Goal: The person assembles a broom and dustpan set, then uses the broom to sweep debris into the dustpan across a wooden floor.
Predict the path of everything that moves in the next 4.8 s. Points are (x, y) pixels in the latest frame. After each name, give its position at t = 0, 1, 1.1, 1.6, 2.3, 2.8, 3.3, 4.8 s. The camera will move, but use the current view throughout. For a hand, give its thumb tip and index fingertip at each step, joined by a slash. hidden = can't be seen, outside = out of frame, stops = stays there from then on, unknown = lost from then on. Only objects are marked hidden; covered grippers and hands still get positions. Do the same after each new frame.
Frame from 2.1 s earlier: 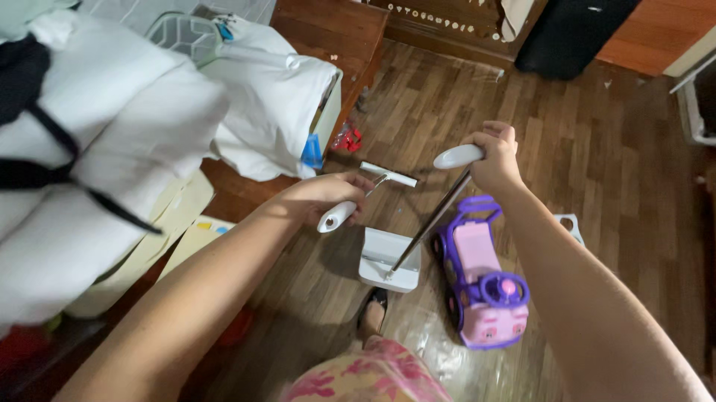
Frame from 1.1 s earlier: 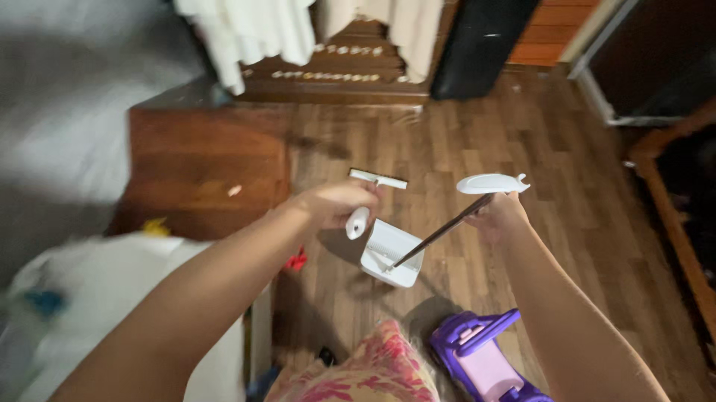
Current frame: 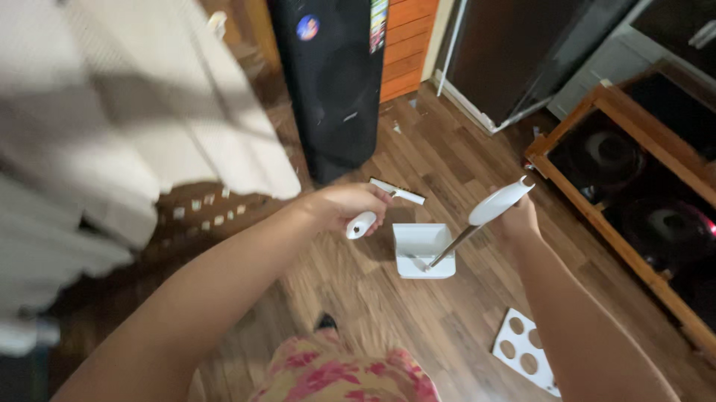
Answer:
white broom with metal handle: (389, 197) (483, 72) (483, 76) (491, 57) outside outside outside outside
white long-handled dustpan: (434, 257) (484, 155) (485, 157) (451, 231) (451, 231) hidden hidden hidden
long thin white plastic strip: (451, 49) (451, 49) (451, 49) (451, 49) (451, 49) (451, 49) outside outside
left hand: (382, 218)/(390, 204) (486, 79)/(487, 83) (492, 72)/(492, 78) (512, 36)/(512, 47) outside outside outside outside
right hand: (500, 194)/(497, 190) (518, 146)/(520, 143) (527, 146)/(526, 143) (541, 33)/(544, 14) outside outside outside outside

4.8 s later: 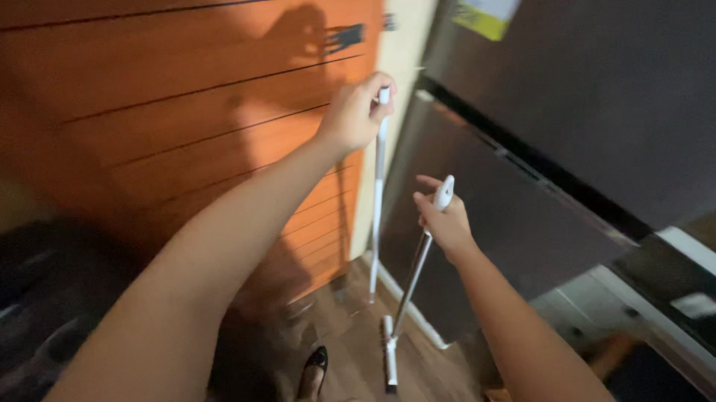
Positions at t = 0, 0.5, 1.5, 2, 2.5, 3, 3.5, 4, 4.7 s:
white broom with metal handle: (414, 274) (307, 301) (300, 372) outside outside outside outside outside outside
long thin white plastic strip: (378, 195) (134, 260) outside outside hidden hidden hidden hidden hidden
left hand: (391, 106)/(390, 92) (184, 67)/(174, 44) (291, 163)/(284, 160) (345, 258)/(335, 267) (246, 285)/(234, 270) unknown
right hand: (416, 197)/(417, 181) (261, 195)/(266, 179) (267, 253)/(281, 263) (304, 302)/(314, 304) (214, 325)/(238, 308) outside outside unknown

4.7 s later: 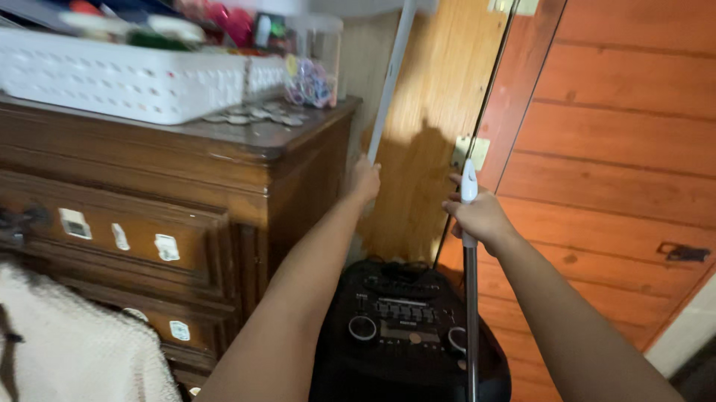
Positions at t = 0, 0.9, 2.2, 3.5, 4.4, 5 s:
white broom with metal handle: (471, 301) (429, 310) outside outside outside outside
long thin white plastic strip: (386, 100) (368, 208) (397, 238) hidden hidden hidden
left hand: (379, 163)/(368, 161) (376, 215)/(358, 197) outside outside outside outside
right hand: (446, 206)/(454, 178) (419, 222)/(424, 197) (609, 390)/(611, 380) outside outside outside

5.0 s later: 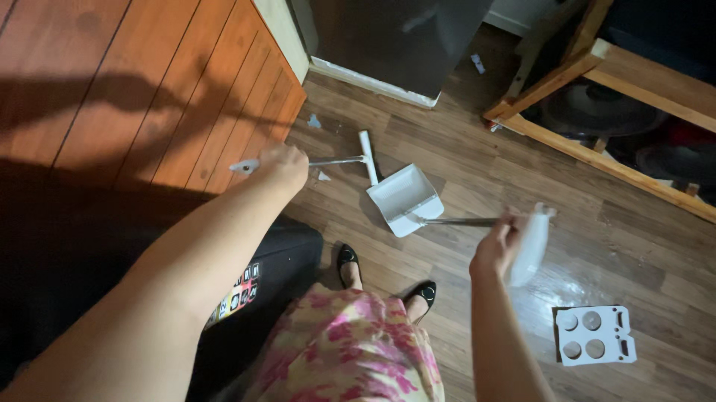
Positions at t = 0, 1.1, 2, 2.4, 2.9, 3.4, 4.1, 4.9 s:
white broom with metal handle: (317, 162) (224, 150) (259, 127) (294, 145) (290, 124) (347, 137) (349, 122) (419, 135)
white long-handled dustpan: (416, 212) (375, 191) (398, 192) (407, 196) (420, 185) (443, 181) (450, 163) (458, 165)
left hand: (296, 166)/(294, 166) (206, 159)/(203, 155) (234, 129)/(225, 133) (268, 143)/(261, 141) (266, 131)/(262, 134) (324, 136)/(315, 142) (321, 124)/(309, 126) (414, 131)/(402, 128)
right hand: (510, 216)/(517, 211) (438, 184)/(441, 191) (492, 195)/(488, 203) (488, 196)/(491, 204) (490, 184)/(501, 187) (494, 165)/(497, 168) (542, 169)/(536, 159) (511, 151)/(521, 119)

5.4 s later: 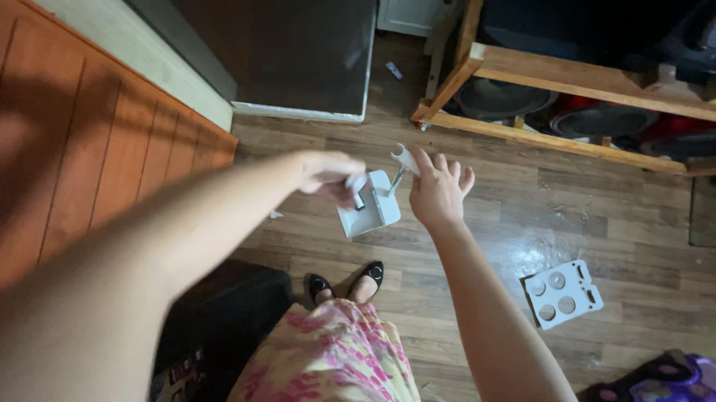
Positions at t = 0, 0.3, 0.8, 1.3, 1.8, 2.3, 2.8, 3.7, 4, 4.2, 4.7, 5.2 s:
white broom with metal handle: (352, 190) (366, 171) (393, 181) (393, 183) (360, 181) (321, 220) (200, 160) (188, 98) (258, 94) (277, 101) (315, 94) (339, 96)
white long-handled dustpan: (385, 195) (387, 195) (376, 191) (379, 188) (390, 192) (386, 193) (375, 191) (378, 185) (382, 184) (386, 187) (408, 192) (419, 192)
left hand: (364, 183)/(363, 195) (393, 167)/(392, 145) (438, 190)/(439, 178) (433, 198)/(443, 182) (369, 183)/(374, 185) (316, 240)/(310, 234) (177, 167)/(167, 179) (192, 112)/(188, 103) (244, 102)/(239, 101) (269, 108)/(268, 103) (306, 108)/(302, 105) (329, 107)/(324, 102)
right hand: (417, 181)/(413, 149) (447, 186)/(441, 153) (459, 195)/(448, 172) (461, 196)/(440, 176) (434, 192)/(417, 182) (403, 184)/(409, 185) (434, 182)/(434, 193) (440, 189)/(439, 197) (453, 188)/(450, 196) (460, 192)/(460, 198) (473, 193)/(471, 203) (483, 196)/(480, 206)

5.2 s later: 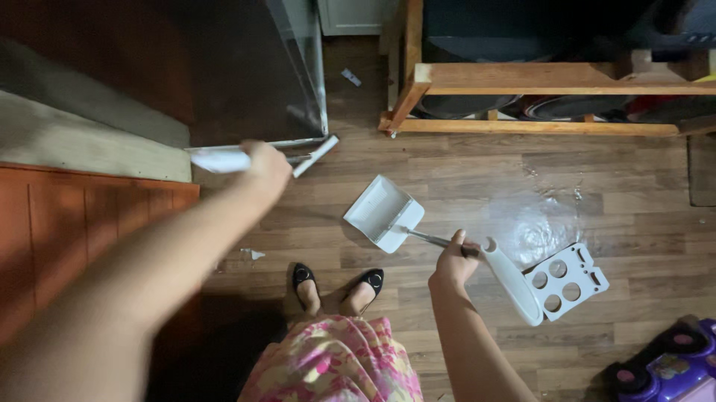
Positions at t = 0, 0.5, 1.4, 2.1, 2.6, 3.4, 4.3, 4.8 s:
white broom with metal handle: (280, 160) (295, 157) (280, 196) (325, 120) (338, 82) (334, 187) (323, 213) (356, 240)
white long-handled dustpan: (397, 226) (414, 231) (421, 234) (407, 205) (401, 187) (414, 213) (428, 251) (453, 270)
small white wrapper scrap: (351, 77) (351, 77) (351, 77) (351, 77) (351, 77) (373, 159) hidden hidden
left hand: (270, 176)/(265, 169) (282, 174)/(278, 164) (252, 214)/(248, 206) (317, 158)/(321, 143) (333, 110)/(332, 107) (323, 226)/(323, 213) (304, 245)/(305, 222) (332, 263)/(336, 240)
right hand: (462, 233)/(460, 243) (482, 241)/(478, 251) (472, 237)/(467, 241) (473, 213)/(469, 221) (471, 210)/(468, 221) (478, 232)/(474, 239) (503, 279)/(497, 282) (523, 311)/(518, 314)

